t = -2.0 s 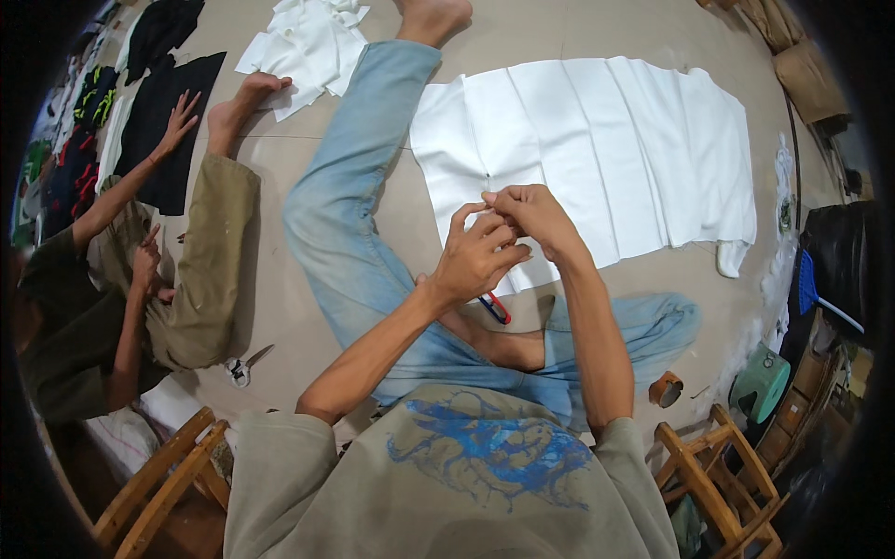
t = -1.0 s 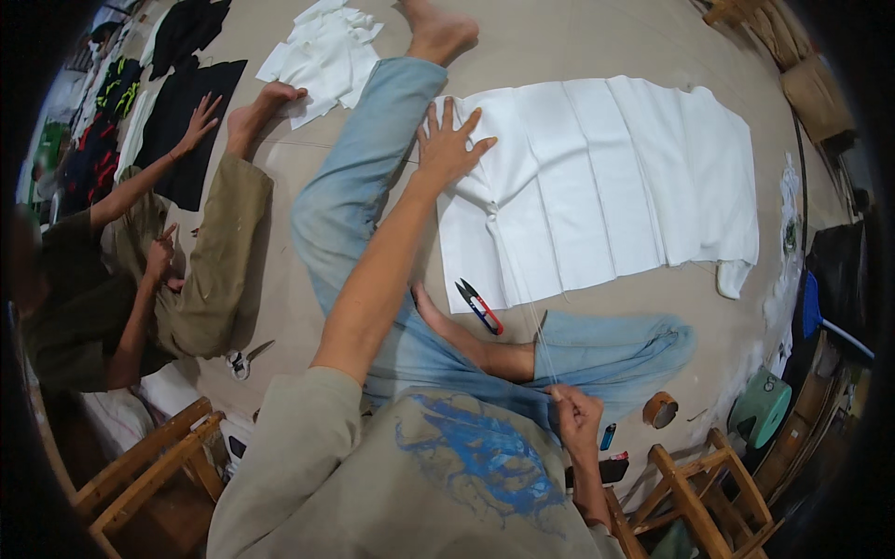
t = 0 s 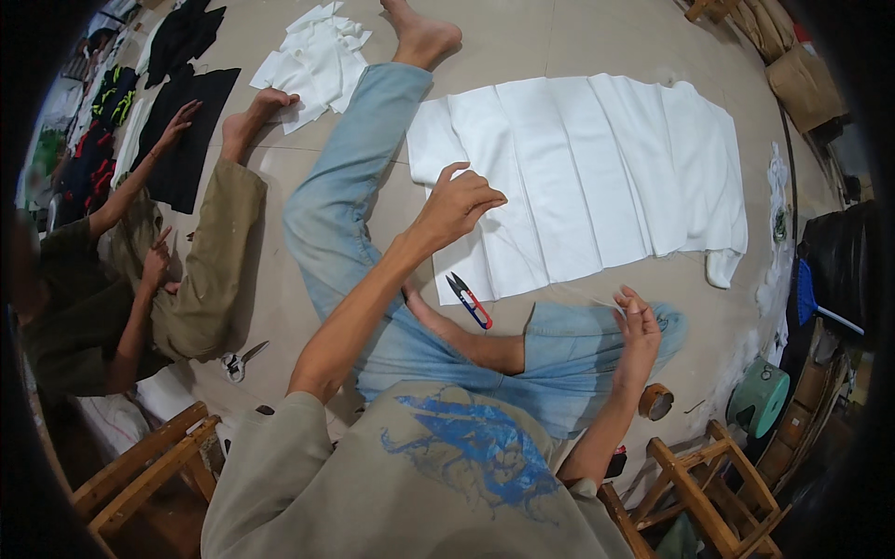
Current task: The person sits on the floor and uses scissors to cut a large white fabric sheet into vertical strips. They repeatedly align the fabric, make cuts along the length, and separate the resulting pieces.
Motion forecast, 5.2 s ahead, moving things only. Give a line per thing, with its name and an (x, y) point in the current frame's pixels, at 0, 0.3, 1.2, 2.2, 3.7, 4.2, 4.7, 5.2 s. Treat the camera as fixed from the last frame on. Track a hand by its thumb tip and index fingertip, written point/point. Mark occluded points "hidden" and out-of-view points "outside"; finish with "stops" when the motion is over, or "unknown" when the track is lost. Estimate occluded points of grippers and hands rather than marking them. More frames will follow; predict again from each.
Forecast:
thin white thread: (559, 284) (517, 250) (496, 186) (549, 346) hidden hidden hidden (568, 252)
left hand: (491, 211)/(502, 206) (502, 215)/(507, 210) (477, 139)/(466, 112) unknown
right hand: (636, 309)/(637, 300) (539, 238)/(583, 194) (537, 193)/(524, 210) (611, 430)/(604, 437) (706, 328)/(742, 308) (583, 214)/(557, 231) (578, 274)/(561, 302) (715, 415)/(703, 419)

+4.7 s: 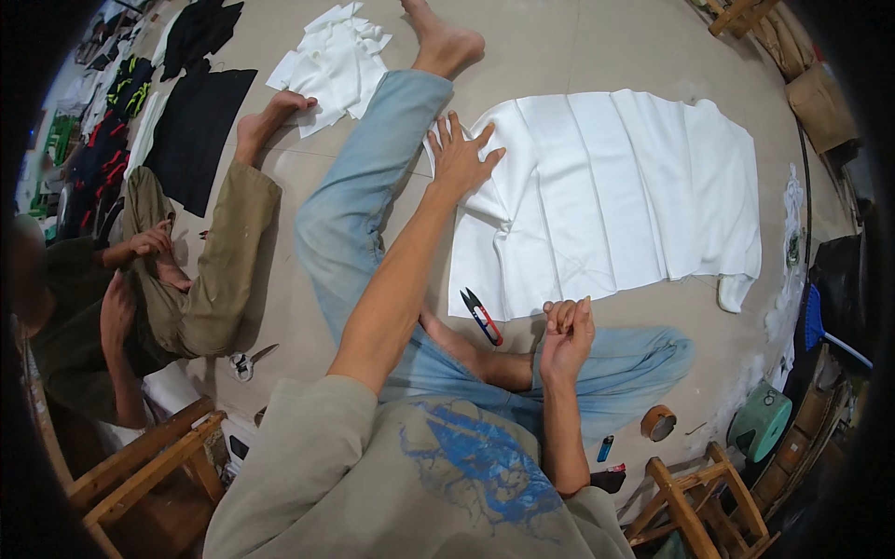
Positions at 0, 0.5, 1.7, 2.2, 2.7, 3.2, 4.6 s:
left hand: (503, 154)/(491, 125) (502, 154)/(486, 122) (529, 274)/(485, 220) (530, 276)/(484, 222) (531, 281)/(485, 226) stops
right hand: (592, 301)/(573, 327) (714, 443)/(703, 446) (521, 156)/(513, 176) (490, 129)/(498, 144) unknown

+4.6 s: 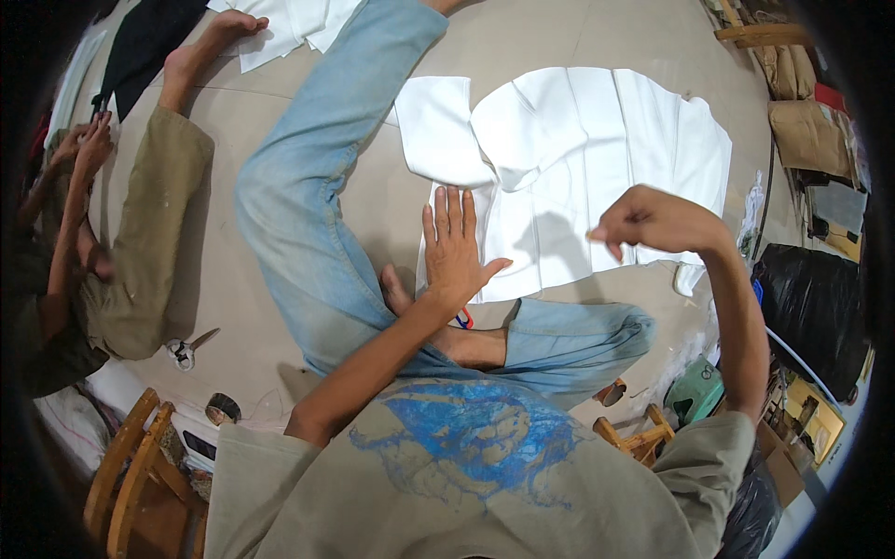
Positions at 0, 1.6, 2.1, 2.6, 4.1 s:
left hand: (510, 261)/(466, 193) (515, 268)/(468, 198) (487, 251)/(473, 207) (463, 212)/(458, 173) (473, 253)/(480, 274)
right hand: (599, 225)/(627, 244) outside (647, 24)/(617, 21) (598, 165)/(603, 198) (579, 12)/(585, 21)

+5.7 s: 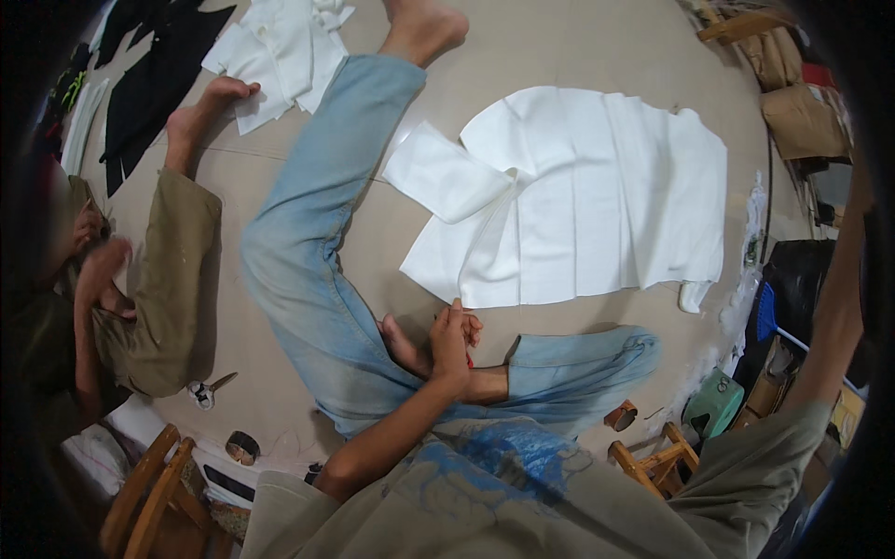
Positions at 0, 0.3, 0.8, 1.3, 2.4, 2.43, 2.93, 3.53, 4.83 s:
large white fabric sheet: (587, 198) (602, 209) (658, 254) (580, 191) (598, 192) (599, 192) (597, 188) (611, 195) (564, 150)
small white fabric piece: (447, 189) (449, 182) (415, 183) (388, 237) (338, 269) (317, 272) (212, 19) (293, 50) (293, 50)
left hand: (460, 301)/(472, 311) (427, 255)/(402, 236) (380, 202)/(400, 153) (369, 200)/(394, 204) (273, 271)/(284, 258) (256, 266)/(268, 252) unknown

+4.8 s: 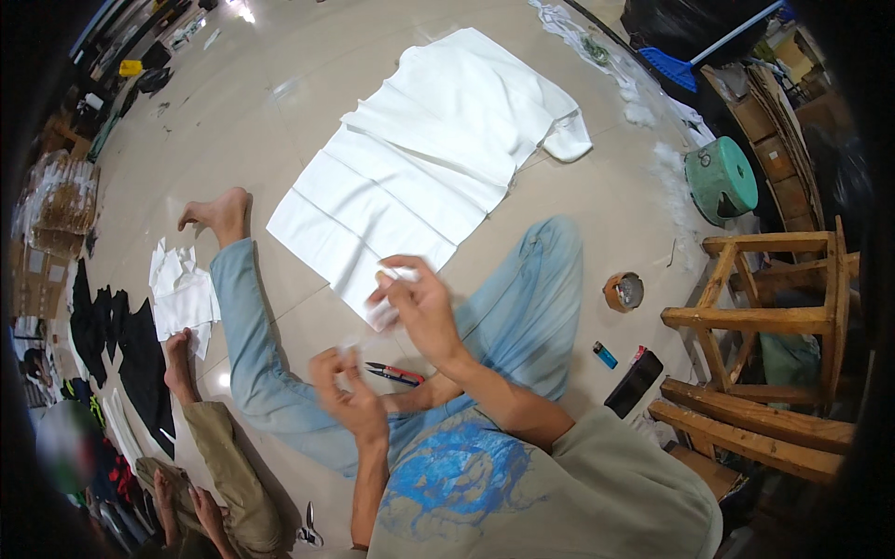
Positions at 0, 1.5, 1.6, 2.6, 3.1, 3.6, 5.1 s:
red and black thread snips: (396, 373) (396, 373) (396, 373) (393, 318) (365, 306) (357, 308) (417, 288)
left hand: (336, 359)/(340, 365) (387, 289)/(342, 259) (374, 292)/(329, 261) (343, 322)/(347, 326) (347, 319)/(350, 322) (349, 320)/(351, 324) (381, 295)/(377, 294)
right hand: (401, 264)/(401, 256) (469, 247)/(460, 226) (441, 255)/(432, 235) (382, 306)/(381, 317) (348, 302)/(370, 315) (343, 307)/(365, 314) (406, 277)/(420, 301)

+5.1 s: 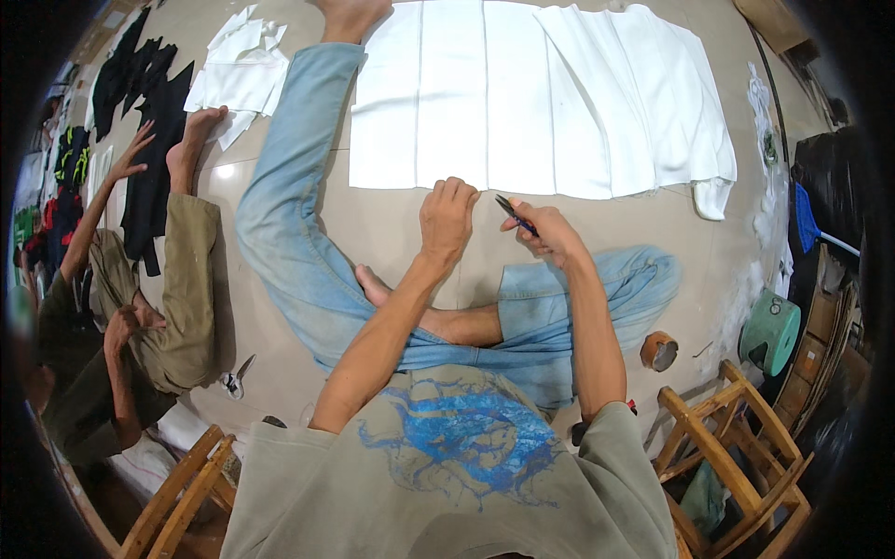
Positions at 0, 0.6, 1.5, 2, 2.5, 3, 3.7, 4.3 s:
red and black thread snips: (517, 217) (513, 208) (592, 206) (568, 204) (651, 137) (593, 186) (561, 230) (543, 217)
left hand: (477, 197)/(474, 193) (483, 206)/(480, 204) (475, 247)/(462, 242) (519, 188)/(513, 162) (456, 121)/(430, 85) (434, 166)/(428, 153) (519, 218)/(508, 224) (517, 222)/(514, 228)
right hand: (515, 198)/(510, 230) (509, 192)/(509, 221) (577, 203)/(584, 218) (565, 210)/(561, 225) (641, 130)/(623, 143) (583, 176)/(579, 186) (553, 229)/(551, 249) (530, 207)/(538, 226)

